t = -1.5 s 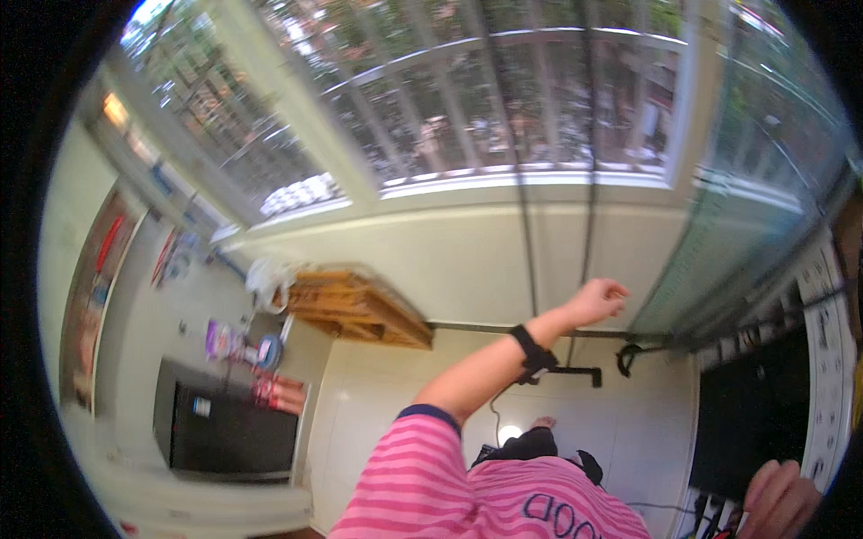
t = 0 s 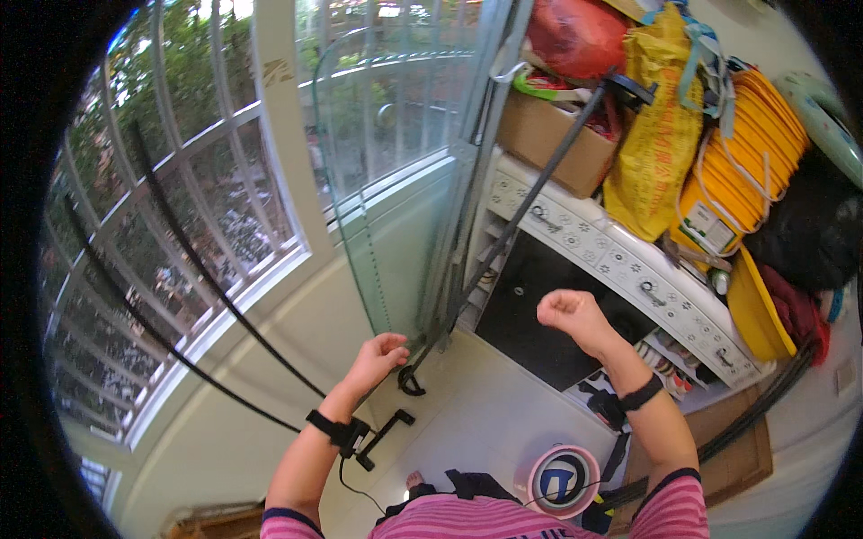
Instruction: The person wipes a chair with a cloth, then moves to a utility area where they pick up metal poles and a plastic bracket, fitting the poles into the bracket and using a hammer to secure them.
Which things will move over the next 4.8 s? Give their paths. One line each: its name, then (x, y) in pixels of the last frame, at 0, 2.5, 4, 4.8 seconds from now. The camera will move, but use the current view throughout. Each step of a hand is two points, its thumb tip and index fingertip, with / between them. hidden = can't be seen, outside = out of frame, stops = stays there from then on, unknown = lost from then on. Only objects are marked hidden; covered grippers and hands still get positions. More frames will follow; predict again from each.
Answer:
left hand: (400, 352)/(404, 342) (463, 398)/(455, 381) (220, 365)/(217, 363) (248, 381)/(241, 376)
right hand: (539, 315)/(540, 317) (735, 368)/(760, 373) (269, 318)/(253, 286) (285, 317)/(280, 313)

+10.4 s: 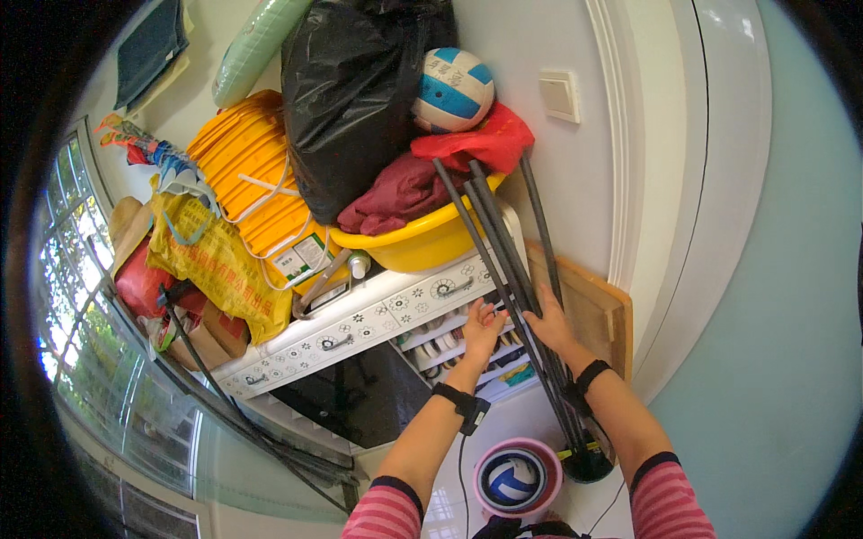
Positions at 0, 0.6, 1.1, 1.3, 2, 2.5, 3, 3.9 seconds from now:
long black metal pole: (556, 286) (556, 286) (556, 286) (556, 286) (556, 286) (556, 286) (556, 286) (564, 307)
left hand: (503, 314)/(481, 300) (520, 301)/(505, 289) (524, 304)/(514, 291) (535, 297)/(521, 284) (510, 300)/(499, 294) (506, 308)/(496, 304) (505, 313)/(494, 304) (466, 373)/(448, 354)
right hand: (526, 314)/(543, 284) (516, 316)/(531, 284) (516, 314)/(524, 290) (534, 307)/(540, 279) (521, 313)/(525, 283) (513, 322)/(520, 291) (525, 320)/(541, 294) (552, 295)/(565, 281)

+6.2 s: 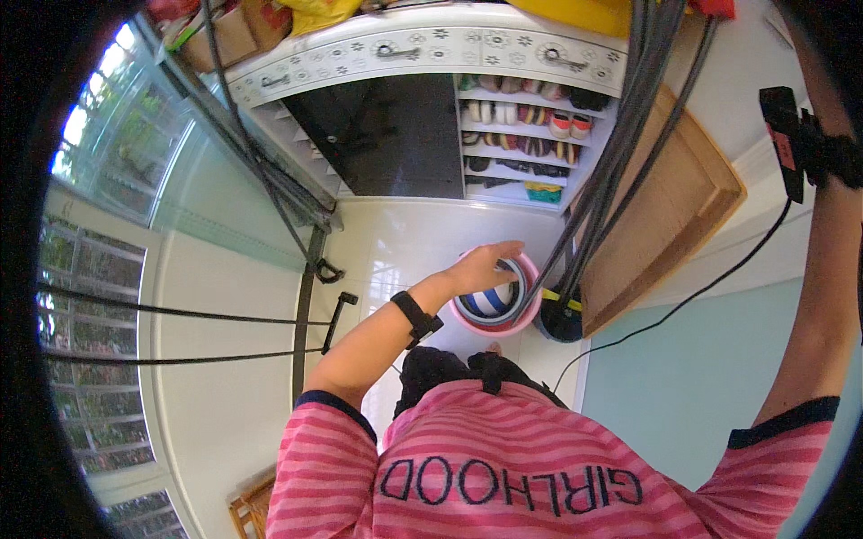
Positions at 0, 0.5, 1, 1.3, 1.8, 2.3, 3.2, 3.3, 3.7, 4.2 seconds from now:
long black metal pole: hidden (499, 156) (261, 228) (139, 302) (172, 245) (184, 239) (186, 251) (186, 252) (202, 246) (186, 249)
left hand: (512, 278)/(521, 245) (422, 326)/(427, 313) (279, 325)/(270, 309) (206, 305)/(197, 285) (214, 263)/(215, 262) (223, 260)/(225, 261) (226, 271)/(228, 271) stops

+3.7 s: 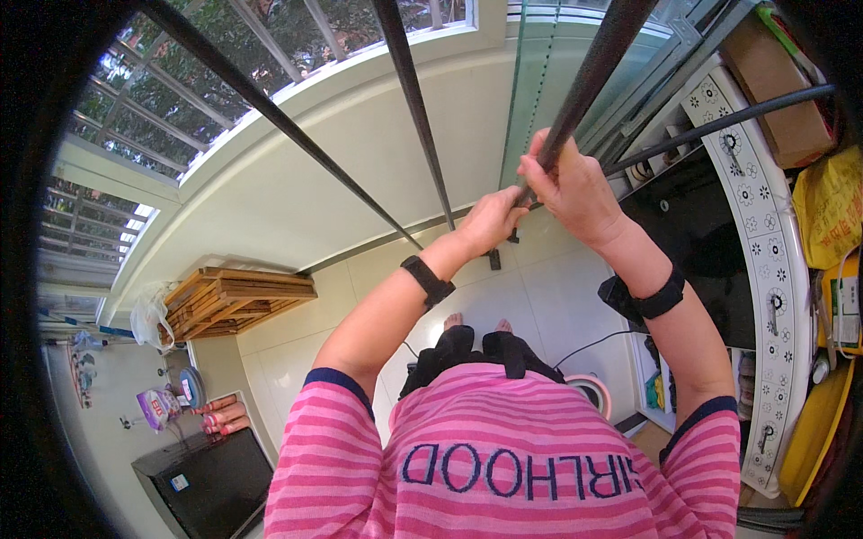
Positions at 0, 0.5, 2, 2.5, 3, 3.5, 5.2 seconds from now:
long black metal pole: (547, 155) (552, 153) (538, 148) (551, 94) (557, 59) (550, 66) (531, 85)
left hand: (525, 211)/(521, 206) (528, 209)/(525, 203) (520, 198)/(518, 193) (523, 214)/(523, 171) (523, 159)/(512, 99) (554, 117)/(529, 52) (689, 181)/(709, 140)

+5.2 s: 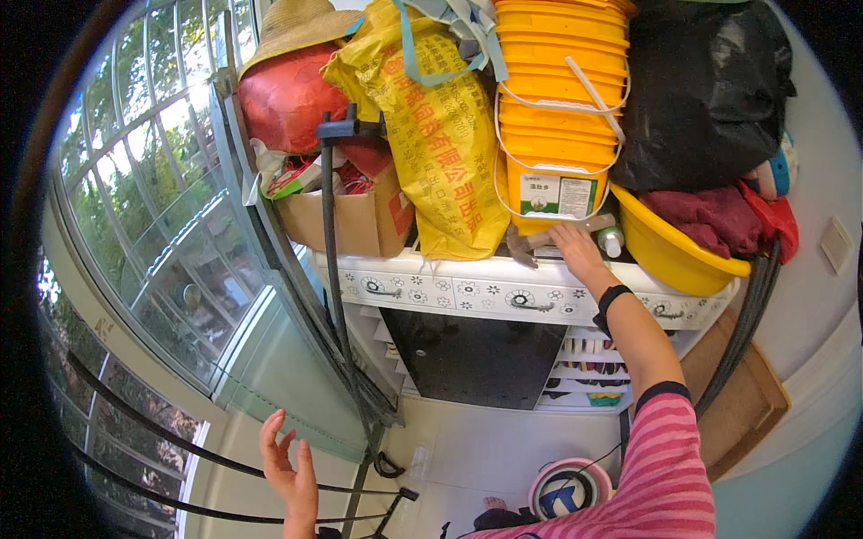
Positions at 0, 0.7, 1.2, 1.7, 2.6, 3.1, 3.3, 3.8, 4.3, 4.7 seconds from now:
long black metal pole: (202, 450) (202, 450) (202, 450) (194, 461) (191, 455) (195, 462) (195, 463) (199, 466) stops
claw hammer with wooden handle: (547, 240) (554, 245) (530, 264) (122, 261) (69, 275) (62, 257) (71, 279) (58, 268) hidden hidden
left hand: (302, 444)/(280, 419) (220, 455)/(200, 434) (186, 463)/(152, 454) (124, 383)/(111, 369) (127, 381)/(141, 383) (130, 385)/(146, 391) (132, 386)/(147, 390) (136, 388)/(150, 393) (136, 417)/(110, 405) (115, 456)/(105, 440)
right hand: (562, 244)/(554, 233) (563, 246)/(554, 237) (545, 253)/(534, 239) (158, 301)/(178, 284) (62, 282)/(81, 255) (68, 286)/(87, 260) (70, 297)/(90, 268) (67, 298)/(83, 272) (56, 324)/(72, 307) unknown

